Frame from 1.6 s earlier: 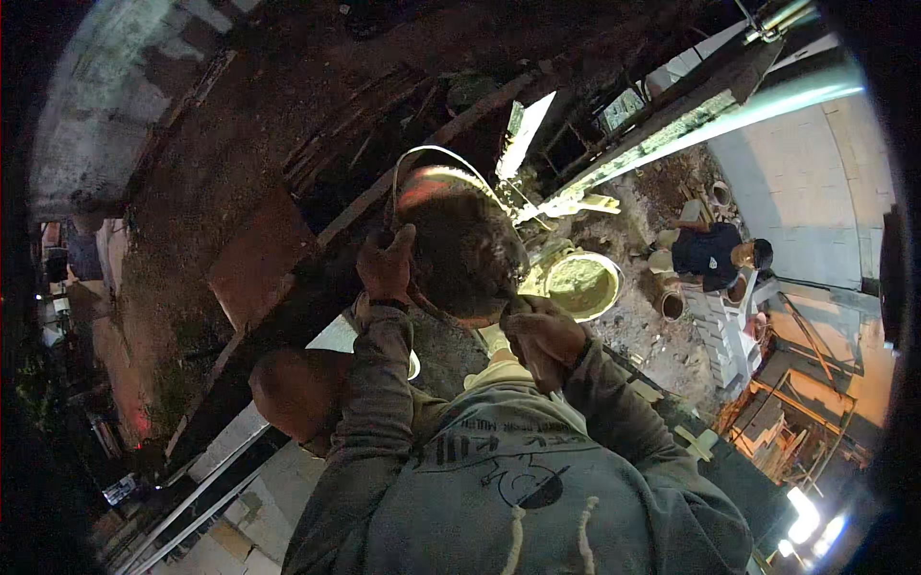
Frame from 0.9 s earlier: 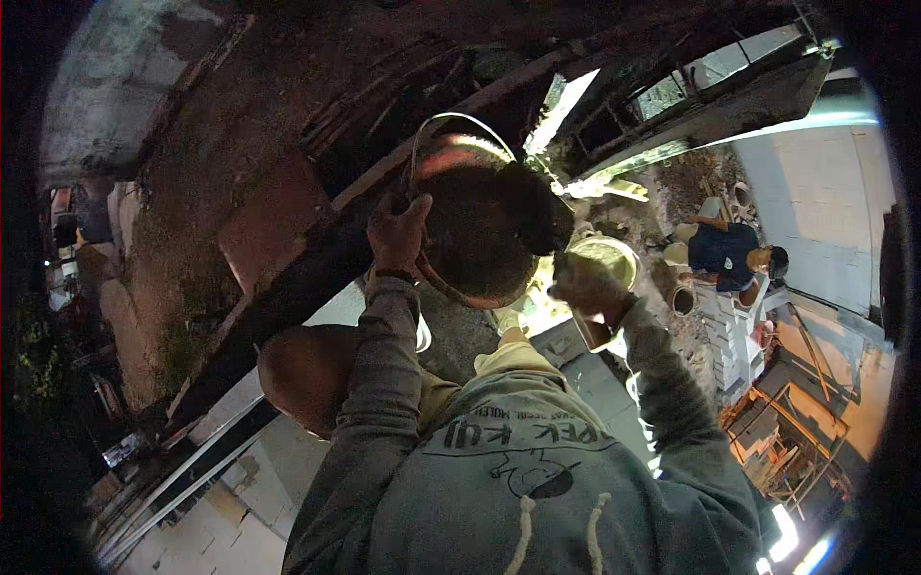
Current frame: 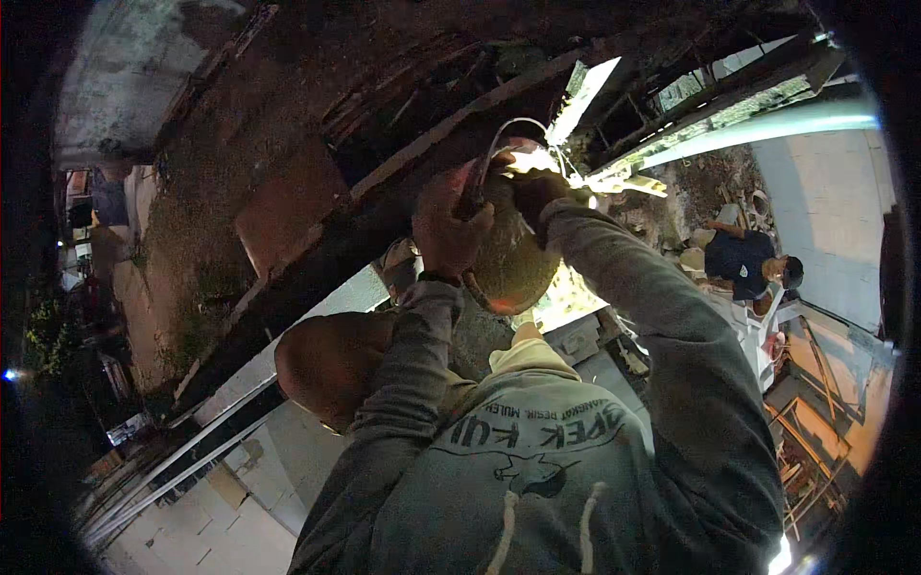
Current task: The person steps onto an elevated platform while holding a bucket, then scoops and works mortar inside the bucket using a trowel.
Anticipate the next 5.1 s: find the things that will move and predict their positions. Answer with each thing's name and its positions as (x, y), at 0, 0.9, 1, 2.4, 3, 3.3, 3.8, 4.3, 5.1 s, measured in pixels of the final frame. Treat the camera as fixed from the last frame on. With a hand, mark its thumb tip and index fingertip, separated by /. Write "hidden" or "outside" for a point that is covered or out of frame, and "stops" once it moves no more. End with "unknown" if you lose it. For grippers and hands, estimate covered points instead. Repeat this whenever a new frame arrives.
red bucket with wire handle: (497, 230) (491, 228) (491, 227) (507, 190) (497, 191) (505, 203) (500, 215) (494, 221) (490, 196)
mortar trowel: (509, 172) (495, 269) (496, 268) (543, 211) (564, 199) (509, 167) (514, 161) (522, 250) (508, 229)
left hand: (486, 207)/(467, 170) (465, 217)/(442, 191) (462, 215)/(440, 190) (469, 188)/(450, 164) (460, 181)/(444, 162) (472, 193)/(454, 163) (501, 209)/(479, 166) (499, 231)/(484, 227) (452, 213)/(433, 195)
right hand: (524, 191)/(527, 183) (511, 282)/(510, 285) (511, 284)/(510, 287) (580, 242)/(569, 257) (578, 257)/(572, 250) (530, 205)/(533, 200) (533, 174)/(535, 169) (530, 257)/(529, 246) (530, 282)/(536, 274)

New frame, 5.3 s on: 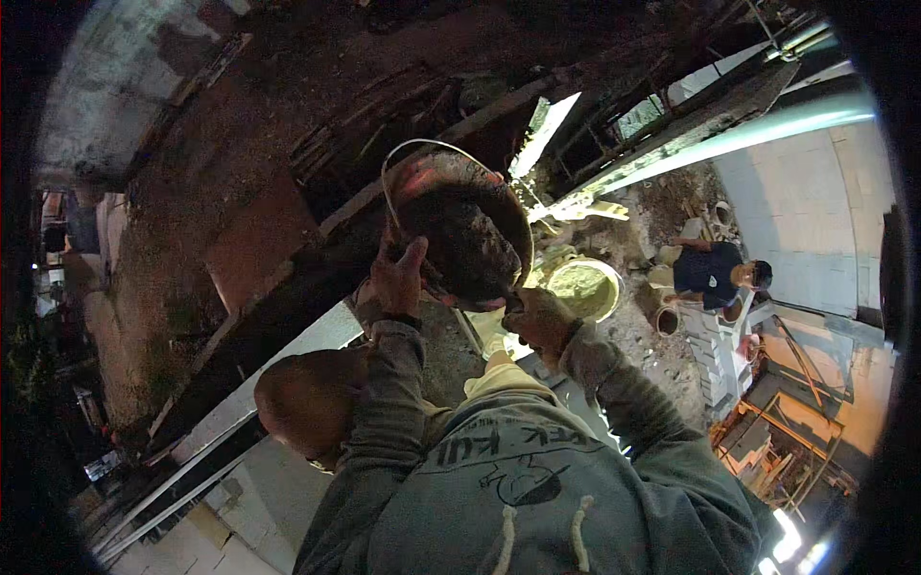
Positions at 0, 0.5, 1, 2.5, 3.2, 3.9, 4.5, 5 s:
red bucket with wire handle: (459, 229) (464, 232) (445, 240) (461, 251) (456, 264) (456, 239) (468, 228) (459, 235)
mortar trowel: (478, 259) (493, 256) (481, 260) (469, 251) (488, 291) (464, 268) (558, 178) (547, 206)
left hand: (428, 245)/(406, 221) (426, 240)/(406, 214) (397, 247)/(389, 246) (435, 248)/(413, 212) (460, 272)/(445, 265) (408, 247)/(398, 236) (419, 222)/(410, 222) (402, 235)/(395, 234)
right hand: (508, 321)/(512, 310) (518, 315)/(527, 305) (499, 329)/(500, 317) (481, 269)/(478, 263) (486, 295)/(486, 293) (496, 323)/(499, 312) (563, 204)/(558, 216) (539, 255)/(542, 246)

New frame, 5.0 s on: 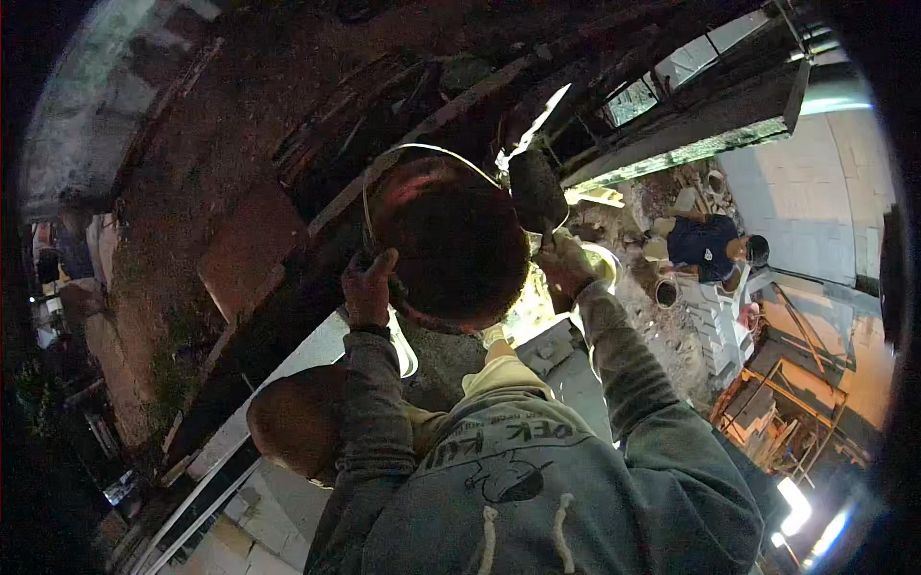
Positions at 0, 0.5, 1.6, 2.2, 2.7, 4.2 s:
red bucket with wire handle: (448, 243) (424, 260) (420, 261) (415, 265) (415, 268) (418, 275)
mortar trowel: (538, 201) (500, 215) (535, 169) (531, 164) (531, 165) (542, 158)
left hand: (387, 250)/(381, 248) (370, 267)/(364, 267) (379, 250)/(369, 246) (385, 245)/(370, 234) (396, 242)/(379, 224) (392, 258)/(374, 239)
right hand: (533, 255)/(536, 244) (516, 287)/(521, 274) (562, 179)/(573, 175) (550, 149)/(558, 141) (557, 150)/(561, 140) (560, 169)/(552, 152)

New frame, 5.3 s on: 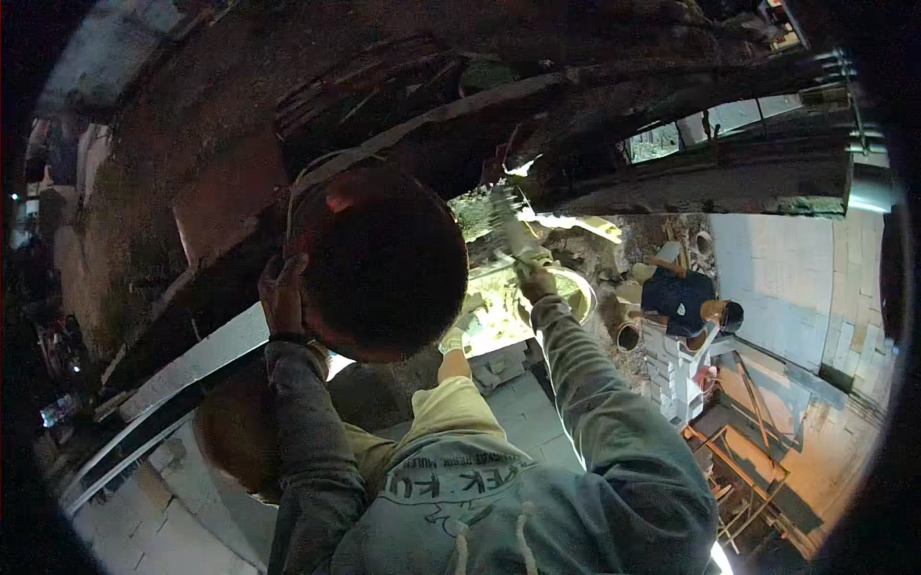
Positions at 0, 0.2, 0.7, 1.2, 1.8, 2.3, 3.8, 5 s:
red bucket with wire handle: (378, 262) (381, 264) (382, 257) (391, 259) (457, 260) (454, 264) (447, 219) (452, 240)
mortar trowel: (511, 227) (516, 221) (496, 243) (528, 222) (470, 189) (490, 235) (528, 211) (406, 254)
left hand: (295, 255)/(294, 253) (299, 253)/(302, 247) (308, 247)/(302, 246) (329, 241)/(323, 238) (433, 237)/(419, 194) (473, 257)/(460, 240) (408, 178)/(400, 183) (417, 204)/(417, 186)
right hand: (513, 268)/(515, 264) (514, 253)/(518, 253) (521, 278)/(530, 276) (539, 283)/(549, 266) (484, 216)/(491, 209) (492, 270)/(491, 264) (509, 290)/(501, 285) (412, 283)/(418, 271)

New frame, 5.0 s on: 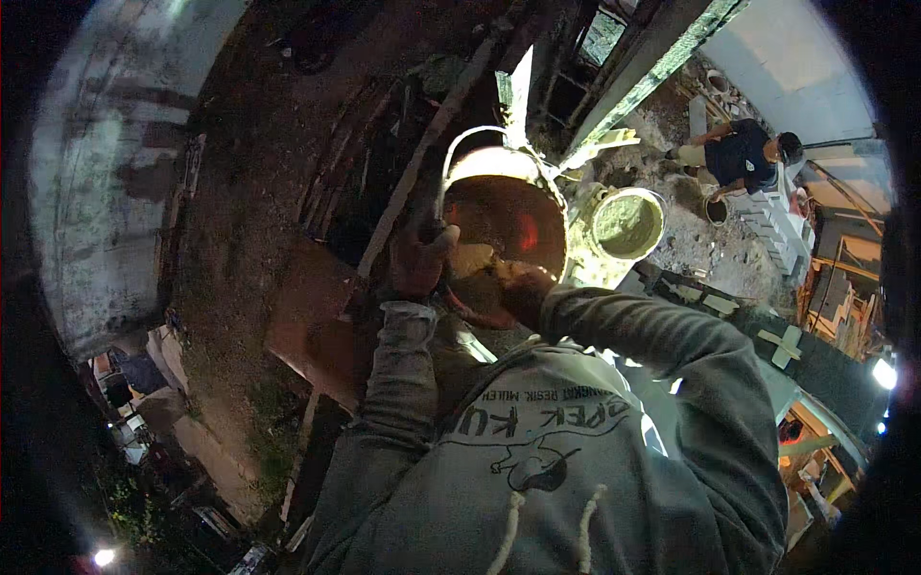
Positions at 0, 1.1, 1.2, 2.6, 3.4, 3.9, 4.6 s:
red bucket with wire handle: (501, 237) (506, 239) (507, 238) (507, 246) (511, 251) (470, 236) (456, 224)
mortar trowel: (478, 269) (502, 238) (503, 236) (527, 201) (517, 293) (494, 252) (532, 160)
left hand: (455, 230)/(447, 216) (464, 235)/(446, 213) (466, 237)/(451, 215) (520, 255)/(513, 229) (501, 269)/(489, 253) (442, 251)/(407, 224) (441, 232)/(414, 215)
right hand: (497, 288)/(496, 276) (536, 262)/(532, 248) (541, 265)/(536, 252) (550, 217)/(552, 212) (535, 298)/(540, 288) (557, 289)/(554, 272) (558, 170)/(562, 182)

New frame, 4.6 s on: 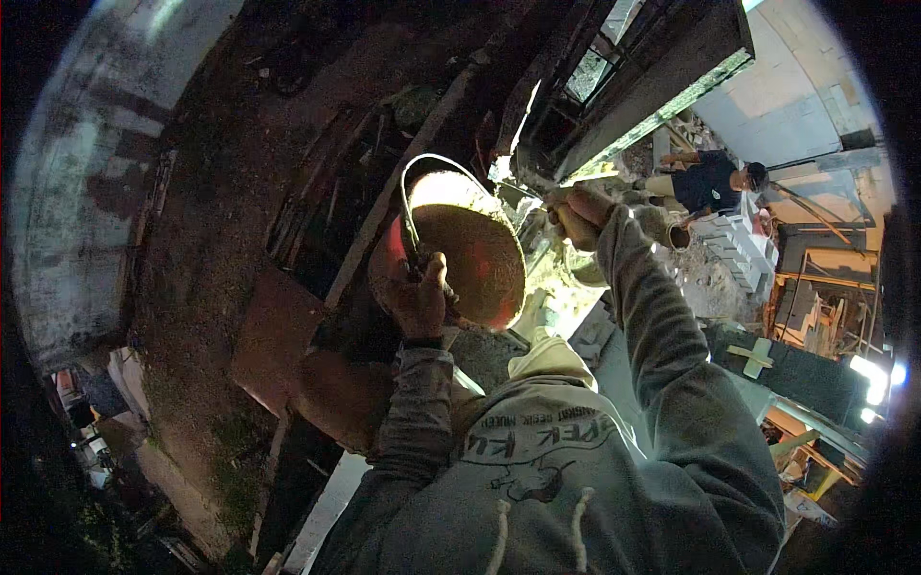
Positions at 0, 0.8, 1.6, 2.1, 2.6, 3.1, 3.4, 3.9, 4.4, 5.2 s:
red bucket with wire handle: (453, 252) (496, 263) (505, 259) (510, 262) (495, 267) (463, 255) (458, 258) (426, 226) (436, 270) (459, 254)
mortar trowel: (524, 191) (464, 239) (499, 282) (501, 269) (494, 233) (439, 256) (422, 290) (397, 276) (461, 280) (541, 204)
left hand: (440, 259)/(410, 242) (444, 276)/(430, 244) (476, 266)/(463, 258) (489, 281)/(473, 274) (471, 276)/(461, 263) (444, 260)/(407, 261) (437, 278)/(396, 221) (362, 295)/(330, 291) (393, 285)/(381, 277) (404, 277)/(402, 265)
right hand: (549, 201)/(551, 212) (506, 279)/(502, 261) (546, 301)/(534, 277) (536, 293)/(541, 288) (515, 271)/(518, 262) (485, 298)/(477, 286) (483, 308)/(466, 292) (494, 322)/(473, 295) (537, 351)/(538, 326) (574, 281)/(574, 256)

